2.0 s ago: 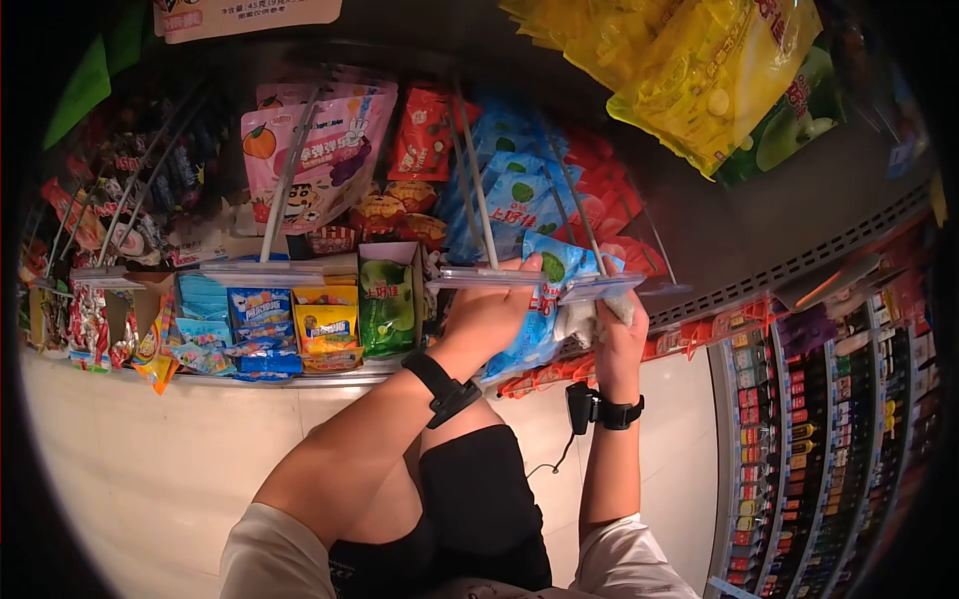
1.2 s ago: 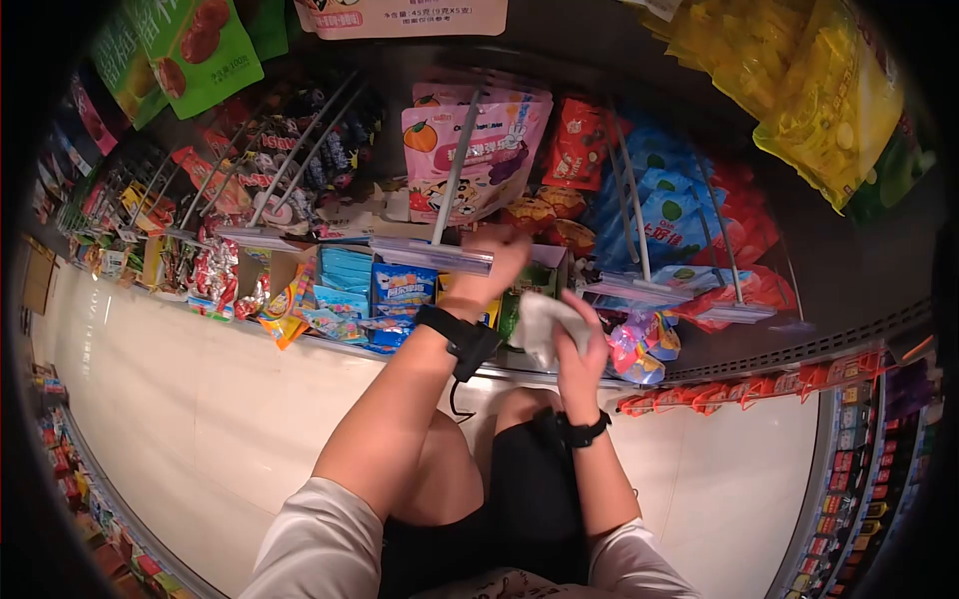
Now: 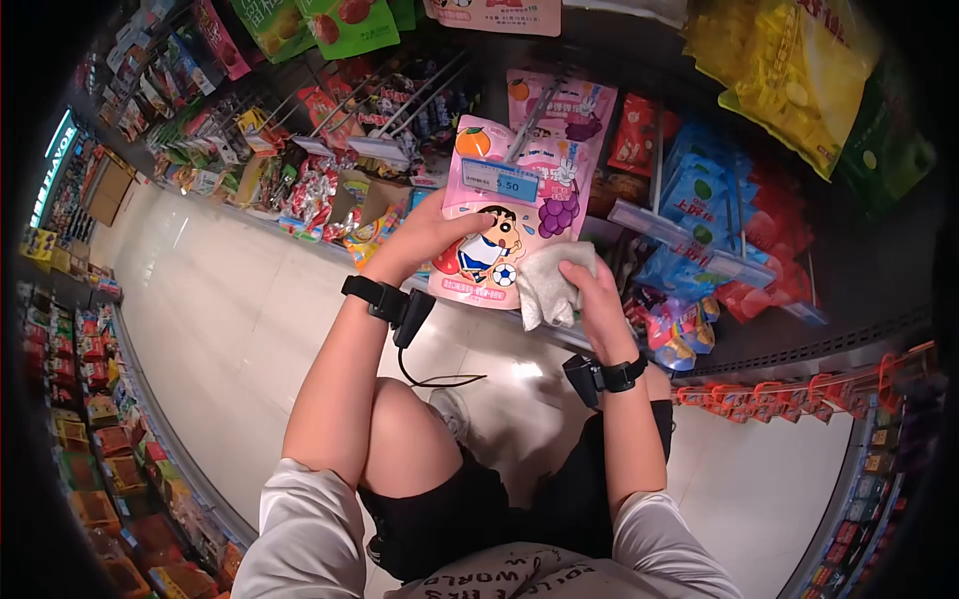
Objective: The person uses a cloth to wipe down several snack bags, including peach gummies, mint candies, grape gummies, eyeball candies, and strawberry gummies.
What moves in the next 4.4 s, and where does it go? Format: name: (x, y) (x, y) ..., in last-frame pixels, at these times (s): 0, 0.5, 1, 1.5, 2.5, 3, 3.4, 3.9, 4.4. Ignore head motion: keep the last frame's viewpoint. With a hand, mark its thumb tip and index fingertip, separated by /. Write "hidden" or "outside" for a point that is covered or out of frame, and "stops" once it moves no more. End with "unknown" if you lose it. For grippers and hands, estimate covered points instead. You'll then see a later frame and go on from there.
white cloth: (550, 283) (535, 337) (555, 366) (600, 281) (571, 297) (530, 328) (521, 329) (578, 303) (597, 292)
pink cartoon gummy bag: (508, 214) (498, 276) (507, 325) (523, 321) (563, 338) (544, 299) (534, 303) (501, 299) (522, 296)
left hand: (490, 218)/(488, 201) (472, 290)/(467, 275) (479, 301)/(479, 280) (494, 300)/(490, 279) (529, 316)/(532, 300) (477, 241)/(514, 257) (472, 243)/(500, 253) (420, 237)/(454, 243) (469, 263)/(493, 275)
right hand: (565, 263)/(558, 249) (544, 323)/(535, 308) (559, 355)/(547, 340) (602, 297)/(617, 260) (577, 343)/(567, 297) (555, 358)/(531, 324) (544, 361)/(525, 322) (579, 315)/(573, 282) (589, 317)/(604, 276)

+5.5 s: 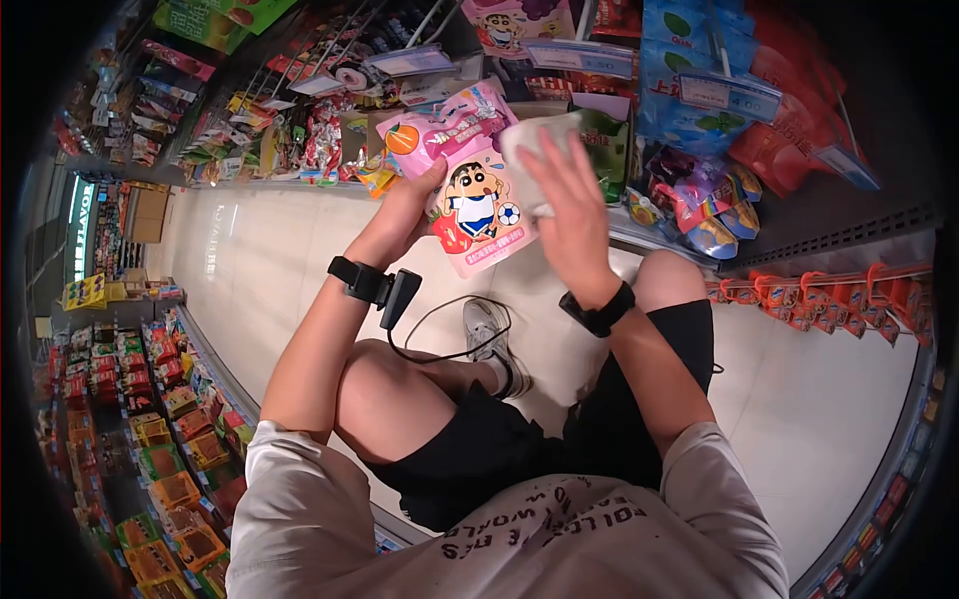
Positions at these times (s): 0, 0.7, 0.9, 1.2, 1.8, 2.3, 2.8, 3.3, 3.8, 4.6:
white cloth: (536, 157) (442, 253) (499, 178) (501, 185) (577, 162) (549, 178) (539, 201) (545, 181) (552, 159) (559, 173)
pink cartoon gummy bag: (468, 177) (475, 202) (485, 223) (499, 236) (504, 225) (492, 197) (517, 192) (501, 179) (490, 208) (564, 226)
left hand: (439, 156)/(465, 166) (419, 172)/(463, 189) (444, 177)/(481, 196) (477, 197)/(494, 211) (481, 184)/(498, 191) (452, 157)/(479, 166) (508, 171)/(511, 156) (454, 155)/(460, 139) (472, 183)/(479, 176) (555, 215)/(564, 186)
right hand: (548, 210)/(512, 162) (481, 277)/(430, 258) (527, 220)/(484, 185) (537, 213)/(505, 164) (603, 189)/(579, 139) (571, 217)/(538, 167) (511, 210)/(542, 163) (554, 210)/(544, 170) (560, 191)/(551, 144) (584, 216)/(551, 160)

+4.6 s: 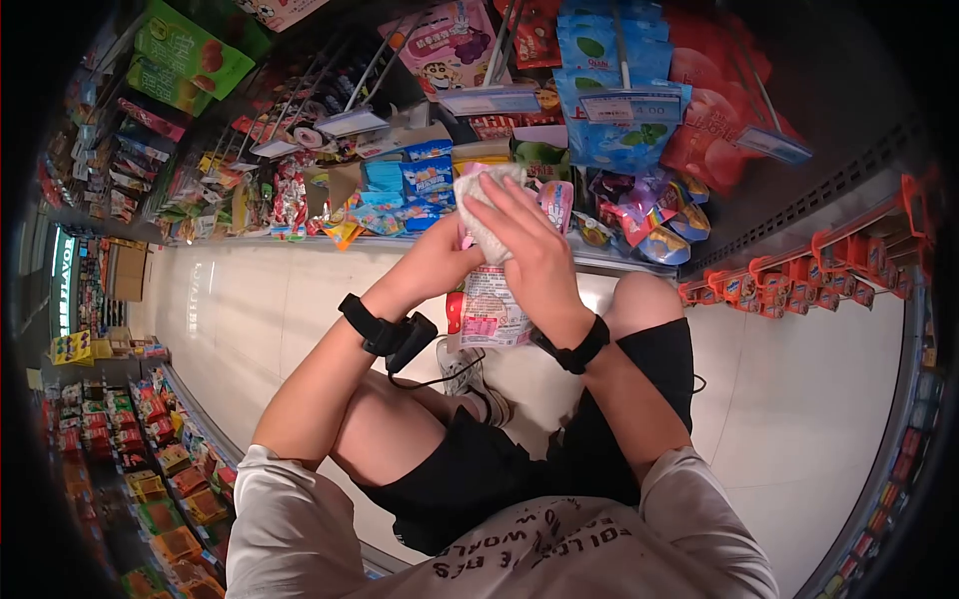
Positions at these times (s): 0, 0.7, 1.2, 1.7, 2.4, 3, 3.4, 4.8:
white cloth: (487, 210) (457, 244) (514, 193) (493, 197) (489, 214) (456, 246) (415, 285) (499, 210)
pink cartoon gummy bag: (503, 258) (473, 195) (475, 233) (443, 244) (441, 241) (438, 238) (410, 223) (390, 193)
left hand: (492, 248)/(500, 220) (404, 162)/(458, 166) (430, 183)/(460, 194) (384, 199)/(419, 202) (380, 191)/(414, 195) (383, 195)/(418, 197) (353, 195)/(389, 191) (325, 191)/(358, 179)
right hand: (517, 246)/(476, 199) (479, 281)/(441, 255) (541, 226)/(513, 182) (518, 229)/(483, 191) (510, 244)/(485, 202) (472, 287)/(430, 243) (440, 306)/(395, 275) (509, 241)/(487, 198)

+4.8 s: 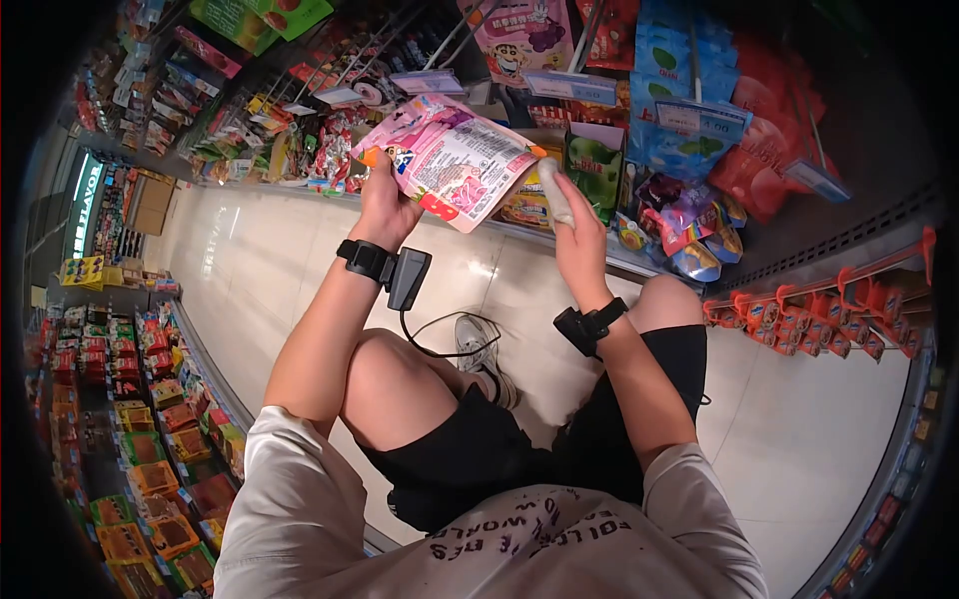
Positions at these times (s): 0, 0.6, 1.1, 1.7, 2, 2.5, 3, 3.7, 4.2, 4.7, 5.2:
white cloth: (554, 193) (569, 187) (476, 260) (549, 206) (556, 222) (552, 190) (460, 141) (420, 149) (478, 169) (563, 201) (590, 229)
pink cartoon gummy bag: (448, 159) (474, 157) (474, 154) (528, 179) (533, 180) (493, 155) (463, 118) (451, 108) (490, 93) (505, 60) (518, 46)
left hand: (385, 145)/(418, 139) (445, 151)/(457, 150) (441, 156)/(451, 153) (522, 165)/(518, 154) (506, 173)/(507, 146) (458, 142)/(462, 131) (449, 135)/(447, 107) (427, 120)/(424, 101) (455, 103)/(452, 98) (483, 65)/(475, 64) (461, 114)/(460, 103)
right hand: (558, 225)/(544, 180) (574, 200)/(579, 167) (506, 268)/(472, 241) (549, 186)/(545, 168) (538, 194)/(535, 173) (542, 185)/(547, 176) (471, 165)/(454, 134) (438, 177)/(405, 139) (496, 196)/(466, 153) (573, 229)/(559, 188) (600, 248)/(589, 216)

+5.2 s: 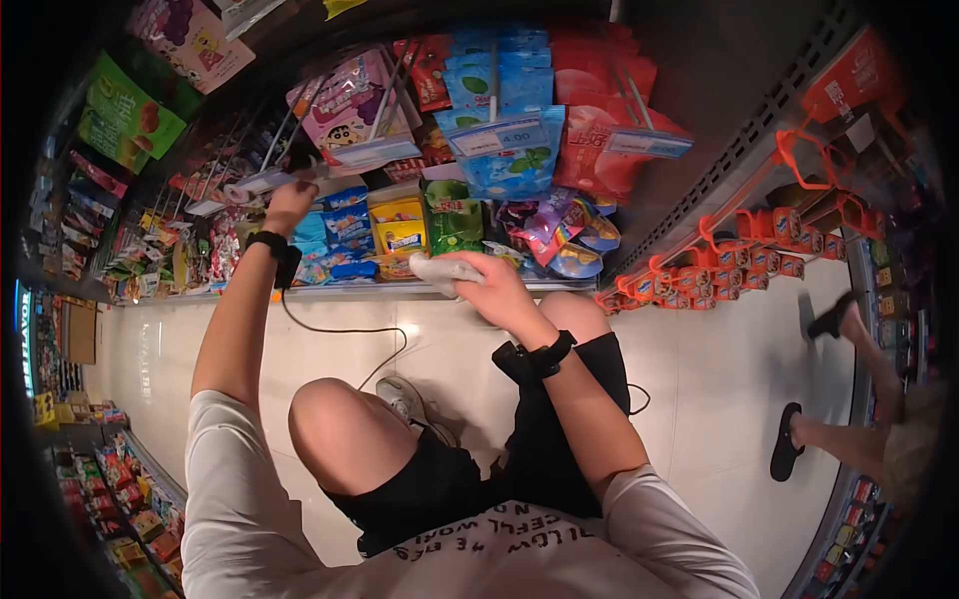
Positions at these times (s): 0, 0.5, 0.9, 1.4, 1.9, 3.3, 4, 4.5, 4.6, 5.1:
white cloth: (444, 271) (368, 304) (357, 308) (398, 276) (548, 374) (251, 267) (233, 296) (239, 317) (242, 315) (245, 327)
black eyeball candy bag: hidden hidden hidden (242, 180) (242, 180) (257, 236) (247, 255) (246, 269) (246, 271) (247, 277)
left hand: (317, 193)/(315, 183) (206, 496)/(205, 495) (207, 505)/(209, 505) (212, 372)/(217, 369) (200, 257)/(206, 248) (216, 244)/(228, 231) (210, 271)/(220, 255) (212, 286)/(224, 270) (215, 288)/(226, 273) (216, 298)/(224, 284)
right hand: (458, 286)/(440, 260) (381, 309)/(366, 291) (363, 305)/(353, 297) (403, 277)/(401, 270) (538, 377)/(566, 349) (239, 244)/(257, 238) (218, 274)/(231, 261) (229, 298)/(243, 283) (232, 300)/(245, 286) (236, 303)/(246, 290)

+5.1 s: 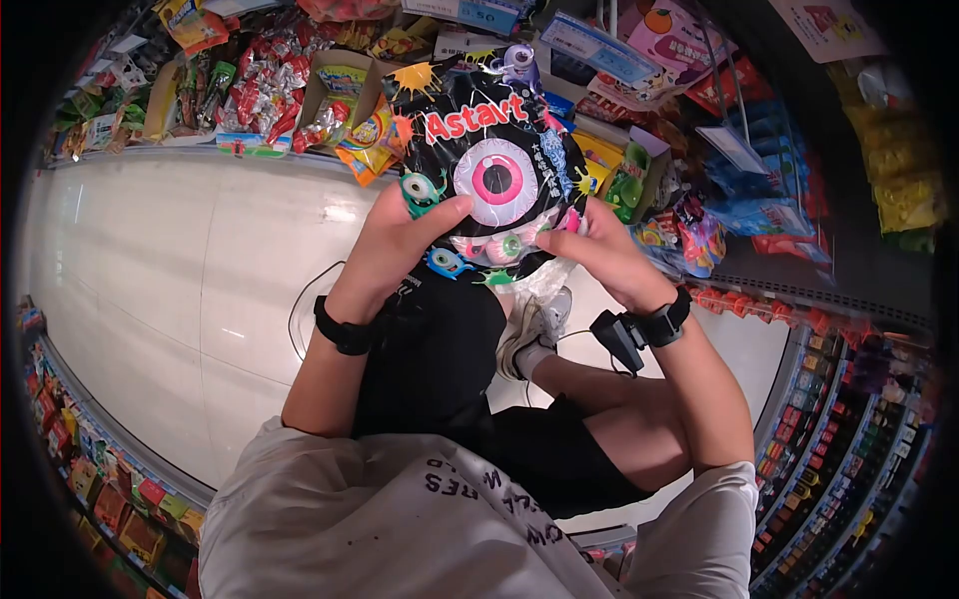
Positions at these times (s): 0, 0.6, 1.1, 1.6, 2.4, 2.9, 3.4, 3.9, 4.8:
white cloth: (542, 279) (592, 154) (543, 168) (481, 217) (486, 196) (478, 186) (528, 168) (508, 216) (577, 174)
black eyeball candy bag: (490, 172) (433, 159) (487, 217) (471, 174) (435, 166) (444, 187) (482, 211) (511, 254) (457, 185)
left hand: (465, 199)/(471, 173) (408, 191)/(416, 170) (457, 227)/(473, 221) (410, 179)/(455, 165) (364, 162)/(441, 152) (386, 179)/(443, 165) (420, 186)/(462, 175) (503, 274)/(501, 204) (449, 213)/(451, 166)
right hand: (539, 235)/(527, 206) (613, 177)/(612, 136) (570, 216)/(539, 164) (516, 265)/(466, 233) (543, 237)/(495, 216) (526, 227)/(473, 199) (569, 199)/(530, 164) (556, 247)/(518, 219) (588, 209)/(574, 177)

